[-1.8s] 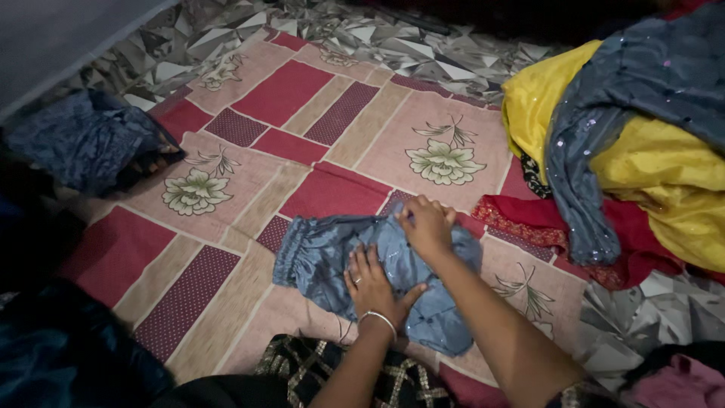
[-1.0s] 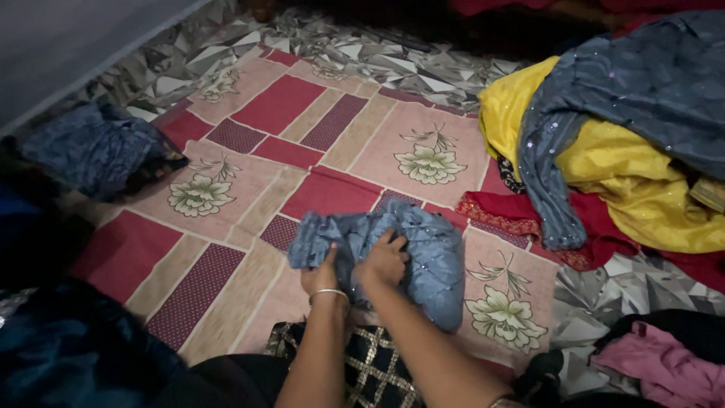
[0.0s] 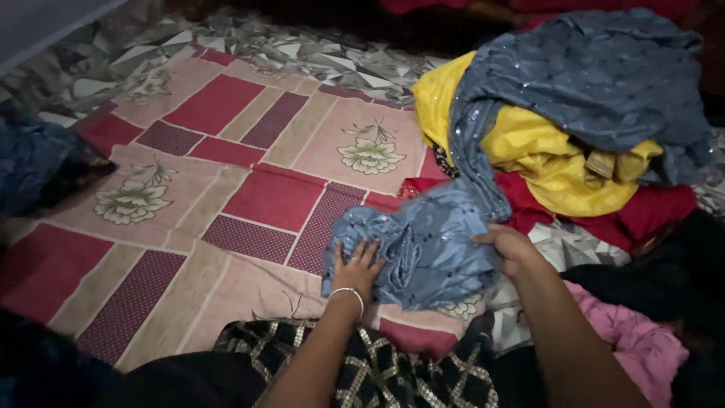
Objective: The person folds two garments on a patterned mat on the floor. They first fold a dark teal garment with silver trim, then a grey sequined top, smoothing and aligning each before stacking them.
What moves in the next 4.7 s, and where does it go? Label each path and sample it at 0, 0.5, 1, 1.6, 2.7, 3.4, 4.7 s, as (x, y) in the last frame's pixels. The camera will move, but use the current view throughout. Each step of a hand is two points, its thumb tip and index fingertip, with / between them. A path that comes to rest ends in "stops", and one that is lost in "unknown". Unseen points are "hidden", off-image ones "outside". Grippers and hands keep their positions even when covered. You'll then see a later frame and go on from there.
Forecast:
grey-blue sequined trousers: (417, 249) (362, 240) (362, 245) (356, 246) (80, 275) (48, 278) hidden
grey-blue sequined top: (589, 85) (589, 85) (589, 85) (589, 85) (589, 85) (589, 85) (636, 66)
left hand: (369, 287)/(385, 260) (323, 230)/(324, 236) (345, 238)/(329, 224) (340, 242)/(325, 245) (79, 285)/(25, 277) (110, 258)/(75, 238) (522, 131)/(517, 117)
right hand: (473, 237)/(469, 226) (333, 270)/(331, 247) (388, 219)/(387, 208) (379, 223)/(382, 243) (79, 278)/(62, 246) (102, 261)/(93, 232) (535, 124)/(541, 126)

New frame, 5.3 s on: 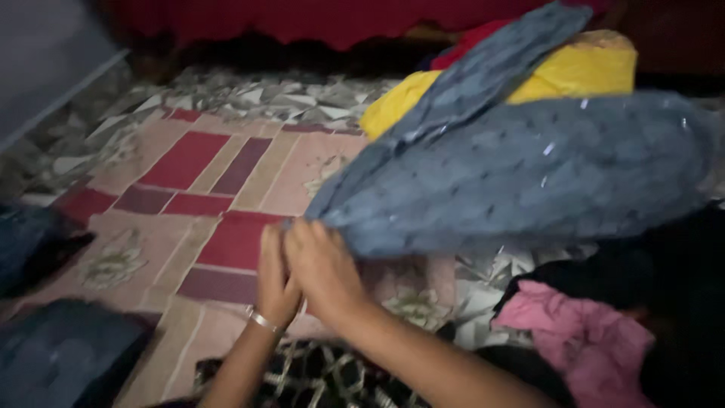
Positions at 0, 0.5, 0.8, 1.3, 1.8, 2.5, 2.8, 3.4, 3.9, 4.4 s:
grey-blue sequined top: (510, 170) (415, 305) (400, 313) (407, 311) (329, 288) (286, 289) (277, 293) (267, 291) (271, 291) (273, 287)
left hand: (307, 263)/(284, 227) (290, 356)/(270, 320) (279, 351)/(277, 320) (255, 355)/(261, 319) (191, 289)/(191, 275) (278, 317)/(268, 276) (255, 317)/(247, 294) (279, 318)/(275, 301) (273, 308)/(274, 299) (286, 316)/(288, 303)
right hand: (300, 260)/(292, 244) (295, 347)/(283, 324) (297, 355)/(283, 336) (319, 330)/(307, 311) (339, 290)/(332, 263) (325, 278)/(318, 267) (321, 286)/(311, 268) (310, 299)/(301, 279) (329, 308)/(308, 288) (317, 299)/(311, 285)

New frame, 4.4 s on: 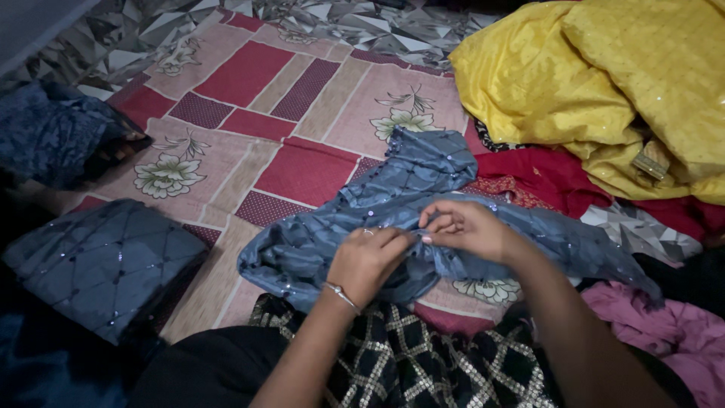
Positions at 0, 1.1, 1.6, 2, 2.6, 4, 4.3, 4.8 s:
grey-blue sequined top: (402, 221) (398, 225) (401, 219) (401, 220) (395, 223) (390, 231) stops
left hand: (404, 255)/(409, 241) (414, 277)/(409, 274) (402, 238)/(399, 237) (353, 196)/(351, 197) (288, 198)/(281, 199) (286, 238)/(274, 239) stops
right hand: (429, 243)/(422, 227) (434, 228)/(422, 208) (415, 253)/(414, 237) (425, 240)/(419, 224) (517, 220)/(523, 211) (441, 244)/(434, 224) (453, 244)/(447, 227) (455, 231)/(453, 219)

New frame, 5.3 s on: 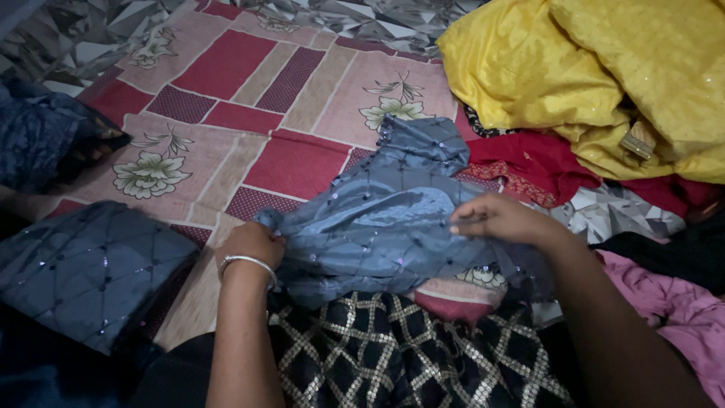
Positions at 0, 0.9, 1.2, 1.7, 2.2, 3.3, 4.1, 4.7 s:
left hand: (283, 241)/(269, 240) (283, 239)/(263, 237) (283, 240)/(266, 238) (278, 241)/(262, 239) (274, 240)/(256, 239) (270, 242)/(253, 240) stops
right hand: (455, 234)/(448, 234) (425, 226)/(427, 222) (424, 227)/(424, 225) (443, 246)/(438, 253) (442, 245)/(446, 249) (439, 246)/(432, 247) (437, 267)/(438, 259) (431, 275)/(431, 264)

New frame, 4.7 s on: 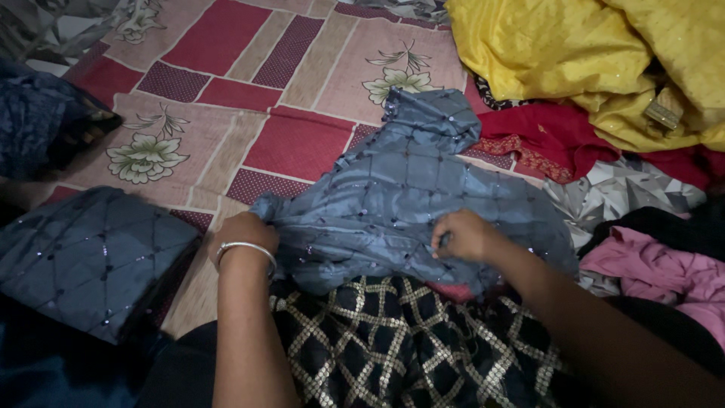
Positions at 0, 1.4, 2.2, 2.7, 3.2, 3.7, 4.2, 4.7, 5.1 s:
grey-blue sequined top: (399, 210) (402, 217) (403, 218) (406, 217) (419, 230) (389, 10) (381, 163) (386, 133) (268, 40)
left hand: (267, 229)/(253, 229) (247, 208)/(242, 208) (239, 242)/(233, 238) (286, 245)/(279, 254) (279, 271)/(284, 261) (164, 63)/(142, 30) (343, 260)/(325, 221) (310, 160)/(293, 150) (205, 116)/(182, 65)
right hand: (436, 260)/(436, 248) (457, 277)/(448, 270) (476, 290)/(497, 281) (543, 263)/(546, 257) (553, 226)/(550, 223) outside (533, 210)/(528, 201) (537, 166)/(530, 159) (539, 159)/(535, 146)

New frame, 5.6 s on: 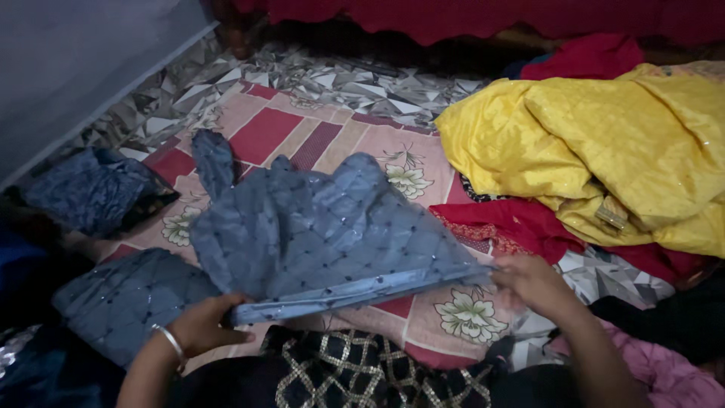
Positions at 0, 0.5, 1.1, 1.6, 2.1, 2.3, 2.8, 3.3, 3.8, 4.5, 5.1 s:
grey-blue sequined top: (323, 238) (345, 172) (357, 197) (352, 237) (353, 257) (365, 251) (363, 248) (350, 233) (353, 232) (339, 191) (359, 239)
left hand: (250, 332)/(253, 307) (254, 128)/(239, 102) (271, 290)/(268, 274) (260, 316)/(256, 304) (254, 338)/(254, 324) (274, 248)/(268, 238) (302, 197)/(292, 173) (345, 285)/(348, 291) (290, 241)/(293, 238) (186, 144)/(199, 137) (241, 248)/(246, 249)
right hand: (494, 275)/(492, 280) (489, 120)/(478, 118) (521, 276)/(529, 276) (542, 310)/(541, 311) (575, 326)/(577, 333) (539, 257)/(548, 269) (488, 216)/(498, 205) (441, 283)/(425, 253) (480, 284)/(477, 264) (485, 245)/(470, 232) (515, 283)/(513, 263)

